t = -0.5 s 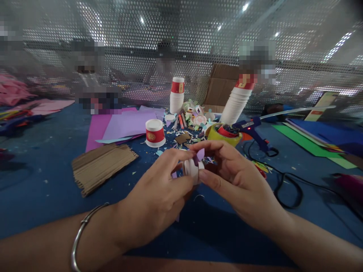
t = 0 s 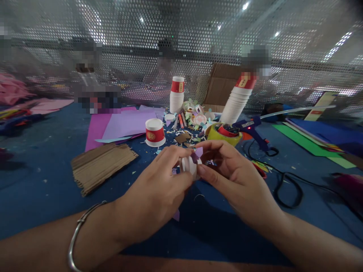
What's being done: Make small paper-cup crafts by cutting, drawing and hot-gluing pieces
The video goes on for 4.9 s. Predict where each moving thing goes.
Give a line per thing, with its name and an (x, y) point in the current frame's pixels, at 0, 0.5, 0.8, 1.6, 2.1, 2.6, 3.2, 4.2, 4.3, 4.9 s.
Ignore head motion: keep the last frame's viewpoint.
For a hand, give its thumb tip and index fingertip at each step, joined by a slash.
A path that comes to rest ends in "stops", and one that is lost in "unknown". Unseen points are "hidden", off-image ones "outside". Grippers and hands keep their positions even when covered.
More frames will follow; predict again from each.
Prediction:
left hand: (185, 179)/(198, 180) (186, 178)/(199, 179) (183, 177)/(193, 179) (194, 183)/(191, 187) (192, 178)/(181, 171) (197, 163)/(196, 171) (191, 152)/(190, 162) (192, 151)/(199, 170) (193, 151)/(199, 170) (194, 155)/(197, 169)
right hand: (196, 165)/(198, 149) (193, 164)/(197, 155) (192, 165)/(199, 158) (195, 162)/(200, 155) (201, 160)/(207, 145) (194, 174)/(199, 163) (204, 157)/(204, 159) (199, 164)/(199, 165) stops

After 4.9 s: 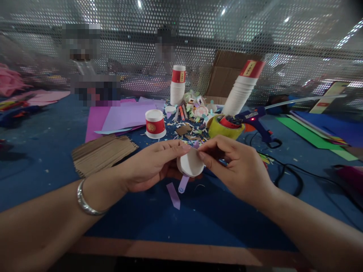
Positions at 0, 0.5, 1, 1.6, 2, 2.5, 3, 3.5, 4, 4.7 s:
white paper-cup base craft with purple strips: (191, 162) (188, 158) (186, 160) (185, 169) (185, 170) (186, 165) (184, 175) (184, 165) (184, 166) (183, 150)
left hand: (195, 144)/(197, 158) (190, 138)/(196, 156) (188, 142)/(191, 163) (192, 147)/(196, 170) (193, 148)/(197, 174) (191, 144)/(186, 154) (191, 149)/(191, 156) (188, 143)/(195, 161) (190, 145)/(198, 163) (179, 124)/(186, 148)
right hand: (201, 155)/(200, 156) (201, 156)/(200, 157) (191, 173)/(194, 177) (192, 182)/(195, 188) (191, 184)/(195, 190) (193, 181)/(195, 186) (189, 189)/(190, 196) (205, 148)/(206, 146) (201, 150)/(208, 156) (202, 149)/(210, 155)

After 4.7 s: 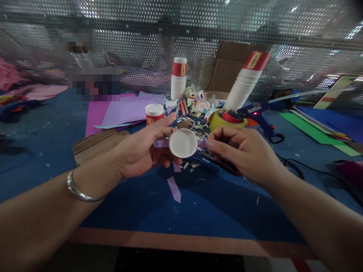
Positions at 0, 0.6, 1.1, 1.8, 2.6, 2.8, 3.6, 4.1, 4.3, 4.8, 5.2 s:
white paper-cup base craft with purple strips: (183, 144) (183, 136) (184, 144) (172, 133) (155, 117) (168, 128) (174, 135) (173, 138) (176, 140) (180, 144) (179, 145)
blue hot glue gun: (257, 111) (257, 111) (257, 111) (257, 111) (257, 111) (257, 111) (254, 111) (265, 94) (250, 105) (240, 111) (238, 111)
left hand: (180, 116)/(187, 141) (187, 138)/(181, 135) (187, 145)/(186, 143) (177, 133)/(175, 126) (152, 110)/(153, 106) (168, 127)/(168, 120) (173, 136)/(173, 131) (171, 137)/(168, 131) (175, 138)/(170, 133) (177, 142)/(179, 136) (176, 143)/(179, 137)
right hand: (203, 142)/(211, 149) (200, 152)/(202, 156) (212, 134)/(209, 137) (227, 122)/(224, 125) (226, 135)/(226, 139) (247, 113)/(246, 116) (246, 120)/(262, 113) (251, 111)/(272, 104) (241, 120)/(256, 111) (236, 122)/(252, 118) (236, 120)/(249, 119)

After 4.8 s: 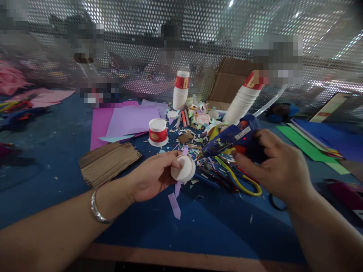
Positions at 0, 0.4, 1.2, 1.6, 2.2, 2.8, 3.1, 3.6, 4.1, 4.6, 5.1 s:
white paper-cup base craft with purple strips: (184, 168) (183, 169) (182, 169) (181, 168) (180, 167) (180, 168) (180, 166) (179, 162) (179, 159) stops
blue hot glue gun: (239, 138) (237, 138) (236, 138) (235, 138) (235, 138) (235, 139) (232, 140) (234, 139) (234, 139) (235, 139) (237, 138)
left hand: (182, 168)/(183, 159) (181, 169)/(182, 160) (181, 169)/(183, 162) (180, 168)/(183, 161) (179, 166)/(181, 159) (179, 166)/(181, 157) (180, 163)/(180, 157) (177, 162)/(174, 154) (177, 161)/(176, 155) (178, 162)/(175, 153) (177, 158)/(172, 151)
right hand: (235, 151)/(249, 148) (235, 151)/(247, 149) (235, 152)/(242, 147) (234, 151)/(240, 148) (235, 153)/(239, 144) (238, 152)/(240, 142) (238, 151)/(240, 141) (233, 151)/(239, 144) (233, 152)/(238, 144) (237, 153)/(240, 141) (239, 152)/(242, 141)

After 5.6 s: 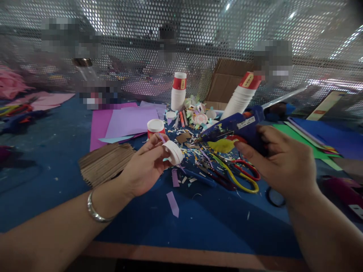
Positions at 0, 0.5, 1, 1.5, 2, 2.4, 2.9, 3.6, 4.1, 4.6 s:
white paper-cup base craft with purple strips: (173, 153) (175, 154) (173, 152) (172, 152) (166, 147) (161, 142) (150, 141) (151, 145) (170, 158) (177, 162)
blue hot glue gun: (243, 128) (251, 120) (251, 125) (243, 129) (245, 137) stops
left hand: (172, 147)/(166, 142) (173, 146)/(168, 140) (170, 145)/(165, 137) (168, 147)/(164, 137) (163, 142)/(157, 136) (156, 138)/(152, 131) (147, 126)/(148, 128) (150, 133)/(149, 134) (167, 158)/(161, 147) (175, 165)/(170, 155)
right hand: (235, 145)/(245, 139) (242, 134)/(247, 131) (247, 135)/(258, 127) (242, 136)/(250, 128) (200, 159)/(197, 159) (165, 167)/(168, 170) (158, 163)/(158, 166) (159, 168)/(157, 172) (184, 154)/(185, 154) (183, 157)/(187, 157)

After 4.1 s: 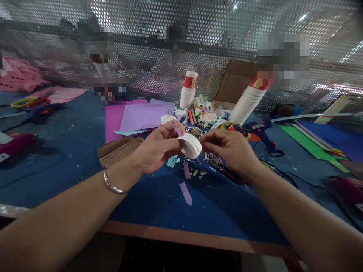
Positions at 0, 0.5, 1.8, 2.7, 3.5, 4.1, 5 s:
white paper-cup base craft with purple strips: (190, 146) (195, 151) (193, 143) (180, 132) (179, 134) (186, 147) (185, 151)
small light-blue paper strip: hidden (208, 140) (197, 134) (181, 119) (184, 122) hidden hidden
left hand: (187, 145)/(182, 135) (193, 153)/(189, 144) (191, 148)/(184, 139) (177, 136)/(171, 127) (174, 131)/(174, 128) (187, 144)/(190, 148) (190, 147)/(192, 151)
right hand: (200, 144)/(200, 145) (205, 144)/(207, 145) (214, 132)/(210, 132) (170, 165)/(172, 168) (178, 167)/(176, 170) (203, 160)/(196, 158) (205, 165)/(193, 162)

